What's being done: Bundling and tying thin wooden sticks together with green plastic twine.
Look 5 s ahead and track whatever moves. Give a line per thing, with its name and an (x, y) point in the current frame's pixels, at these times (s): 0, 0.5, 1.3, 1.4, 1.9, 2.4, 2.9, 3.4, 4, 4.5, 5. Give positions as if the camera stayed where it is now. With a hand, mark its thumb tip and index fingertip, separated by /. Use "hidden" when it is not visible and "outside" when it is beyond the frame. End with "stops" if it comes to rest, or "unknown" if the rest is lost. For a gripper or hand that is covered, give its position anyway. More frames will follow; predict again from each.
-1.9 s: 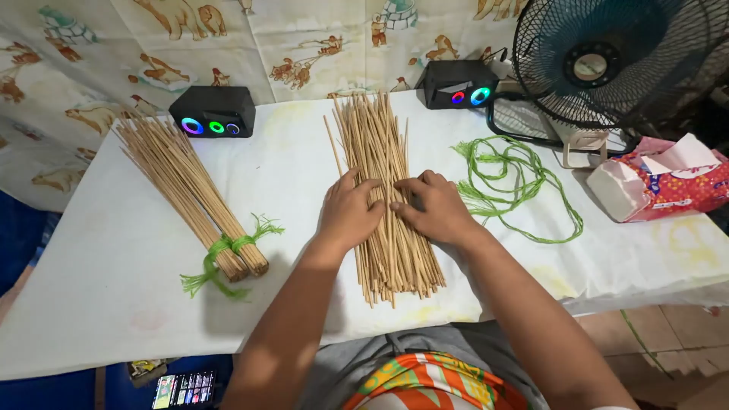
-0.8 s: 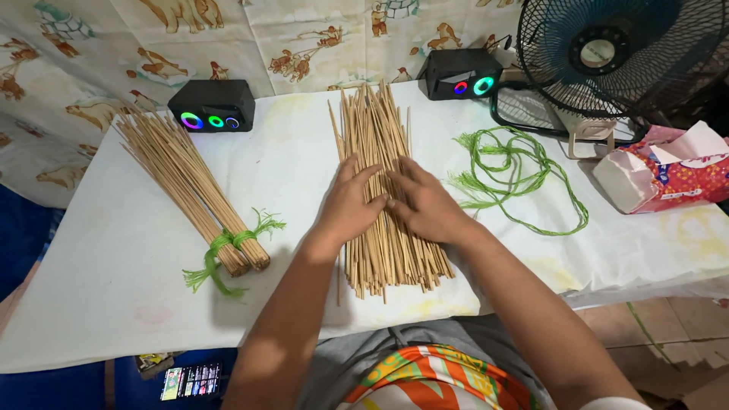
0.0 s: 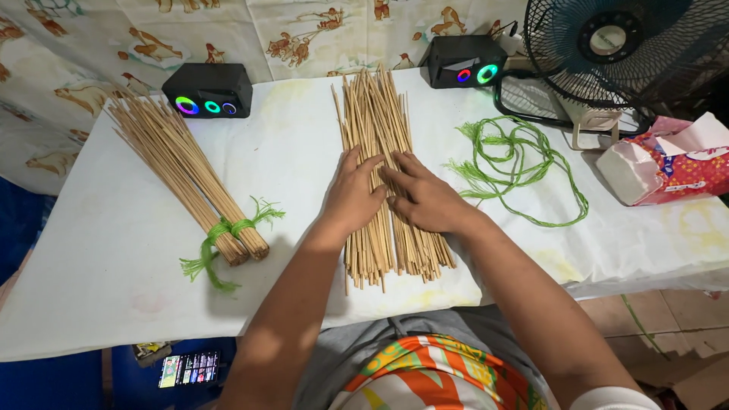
bundle of thin wooden sticks: (361, 180) (360, 180) (356, 182) (356, 181) (359, 181) (360, 179) (352, 183) (344, 184) stops
left hand: (383, 188)/(380, 157) (383, 184)/(374, 156) (371, 187)/(378, 155) (371, 187)/(377, 156) (387, 181)/(383, 159) (389, 177)/(377, 169) (368, 185)/(374, 166) (355, 182)/(360, 157) (359, 184)/(361, 157) (359, 184)/(364, 156) (367, 182)/(351, 150)
right hand: (390, 201)/(383, 168) (397, 199)/(391, 178) (404, 196)/(395, 178) (402, 196)/(395, 177) (402, 198)/(395, 177) (402, 197)/(395, 177) (408, 194)/(396, 180) (408, 197)/(398, 182) (401, 196)/(398, 158) (403, 197)/(400, 158) (393, 187)/(403, 147)

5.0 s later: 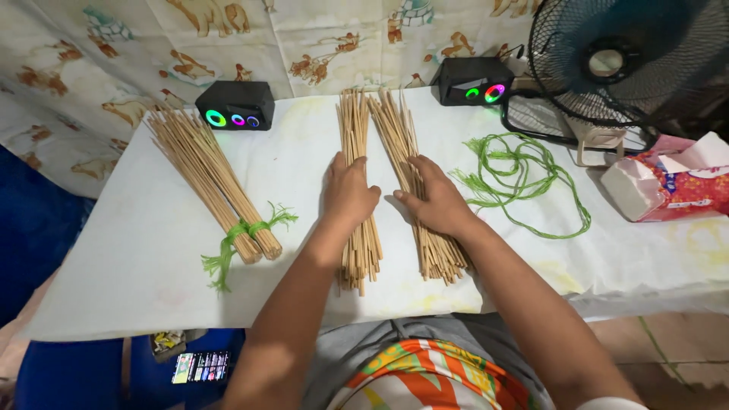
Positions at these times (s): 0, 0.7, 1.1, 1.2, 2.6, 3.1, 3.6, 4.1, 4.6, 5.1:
bundle of thin wooden sticks: (355, 191) (358, 186) (357, 175) (357, 180) (358, 114) (347, 93) (359, 88) (357, 93) (390, 87) (403, 89)
left hand: (374, 189)/(361, 160) (361, 179)/(358, 171) (361, 176)/(361, 172) (359, 177)/(359, 174) (380, 122)/(374, 125) (366, 111)/(363, 108) (382, 141)/(370, 136) (381, 148)/(381, 151) (398, 173)/(398, 167) (390, 176)/(389, 167)
right hand: (399, 194)/(409, 158) (389, 181)/(409, 156) (388, 185)/(408, 160) (388, 186)/(410, 161) (401, 127)/(393, 118) (430, 99)/(430, 88) (489, 80)/(537, 5) (402, 143)/(399, 134) (392, 145)/(420, 102) (349, 133)/(363, 115)

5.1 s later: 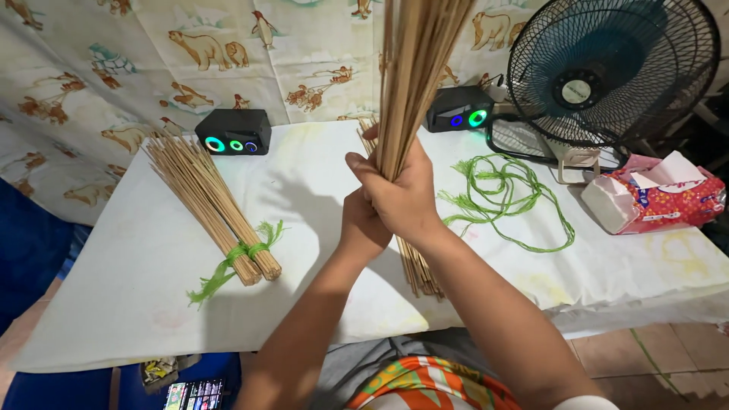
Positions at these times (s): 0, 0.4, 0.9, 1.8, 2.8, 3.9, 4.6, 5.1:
bundle of thin wooden sticks: (401, 120) (381, 111) (361, 115) (387, 113) (232, 121) (345, 118) (356, 107) (336, 99)
green plastic twine: (513, 204) (513, 204) (513, 204) (442, 189) (468, 160) (396, 304) (397, 274) (470, 232)
left hand: (389, 199)/(388, 190) (387, 188)/(389, 179) (377, 186)/(382, 175) (407, 198)/(404, 206) (329, 164)/(333, 173) (374, 182)/(373, 198) (378, 187)/(373, 202) (376, 185)/(374, 191)
right hand: (353, 161)/(366, 144) (356, 164)/(356, 151) (510, 214)/(494, 197) (403, 180)/(401, 176) unknown

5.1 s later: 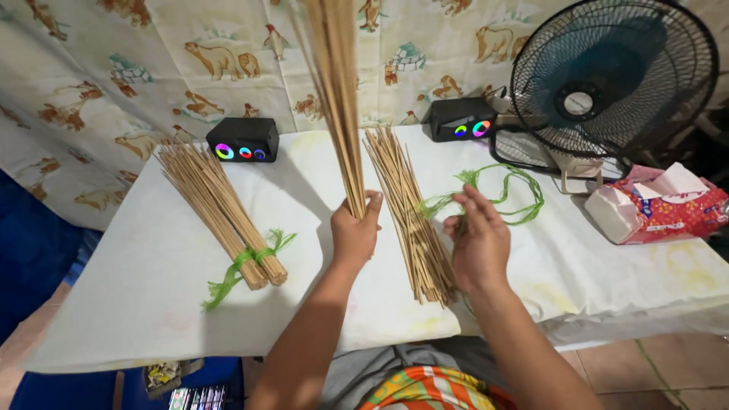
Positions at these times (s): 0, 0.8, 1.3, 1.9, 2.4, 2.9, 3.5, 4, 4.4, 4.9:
bundle of thin wooden sticks: (342, 114) (337, 128) (351, 120) (298, 226) (321, 276) (300, 286) (307, 286) (309, 270) (242, 234) (239, 226)
green plastic twine: (465, 245) (451, 297) (452, 284) (461, 282) (466, 244) (443, 240) (441, 243) (423, 271) (438, 265) (409, 274)
left hand: (378, 197)/(376, 202) (417, 196)/(406, 243) (400, 196)/(330, 164) (403, 257)/(405, 251) (422, 288)/(415, 291) (425, 272)/(412, 174) (414, 287)/(426, 194) (388, 252)/(430, 211) (395, 239)/(395, 245) (379, 229)/(383, 229)
right hand: (463, 209)/(458, 194) (398, 275)/(403, 280) (422, 249)/(435, 256) (433, 268)/(438, 244) (446, 207)/(446, 202) (428, 232)/(429, 221) (433, 224)/(435, 221) (427, 258)/(425, 259) (461, 255)/(455, 255) (441, 299)/(448, 304)

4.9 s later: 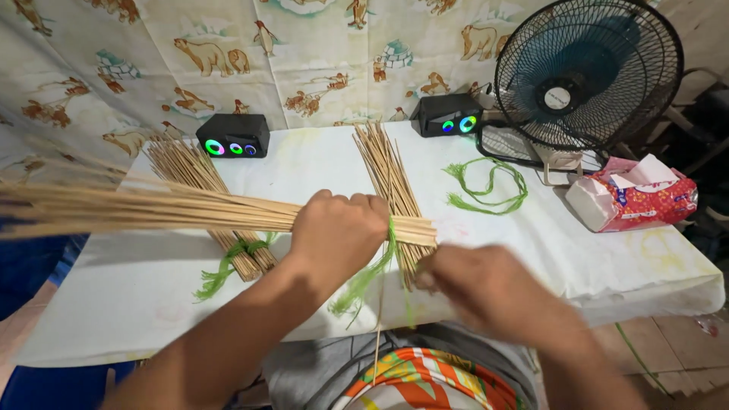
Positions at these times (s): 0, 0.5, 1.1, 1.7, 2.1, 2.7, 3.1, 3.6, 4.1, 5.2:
bundle of thin wooden sticks: (228, 213) (226, 241) (238, 216) (244, 240) (311, 239) (303, 238) (242, 235) (269, 260) (310, 272) (373, 285)
green plastic twine: (394, 256) (396, 245) (428, 215) (398, 247) (431, 273) (429, 277) (404, 248) (412, 254) (425, 261) (424, 212)
left hand: (365, 214)/(369, 215) (368, 217)/(375, 226) (389, 221)/(392, 223) (363, 218)/(365, 221) (408, 260)/(410, 252) (403, 252)/(407, 255) (373, 240)/(373, 248) (381, 250)/(388, 247) (395, 256)/(401, 261) (436, 199)/(432, 220)
right hand: (424, 277)/(430, 283) (403, 298)/(403, 294) (460, 178)/(451, 170) (414, 285)/(415, 293) (425, 231)/(421, 237) (434, 240)/(431, 244) (448, 262)/(447, 265) (448, 294)/(446, 294) (421, 265)/(421, 277) (439, 212)/(438, 226)

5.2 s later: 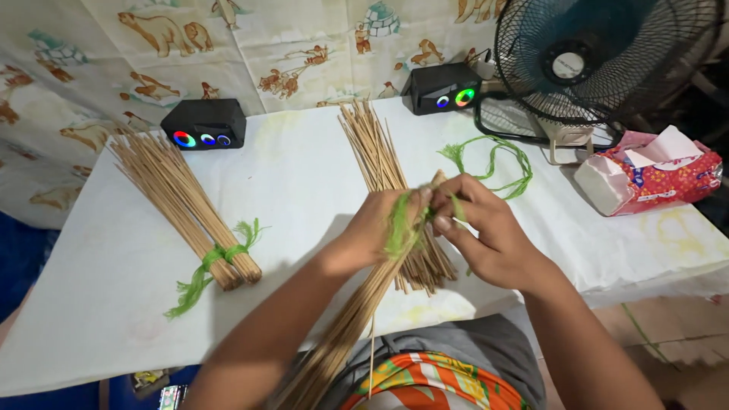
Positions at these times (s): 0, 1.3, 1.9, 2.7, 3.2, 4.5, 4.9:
green plastic twine: (419, 216) (373, 188) (386, 186) (393, 183) (388, 183) stops
left hand: (432, 202)/(429, 222) (355, 177)/(360, 155) (372, 190)/(380, 189) (396, 197)/(390, 192) (390, 187)/(393, 175) (382, 179)/(390, 180) (382, 177)/(386, 180)
right hand: (437, 218)/(435, 232) (378, 189)/(372, 191) (382, 176)/(375, 180) (403, 162)/(397, 177) (400, 168)/(397, 178) (389, 184)/(387, 177) (398, 179)/(398, 192)

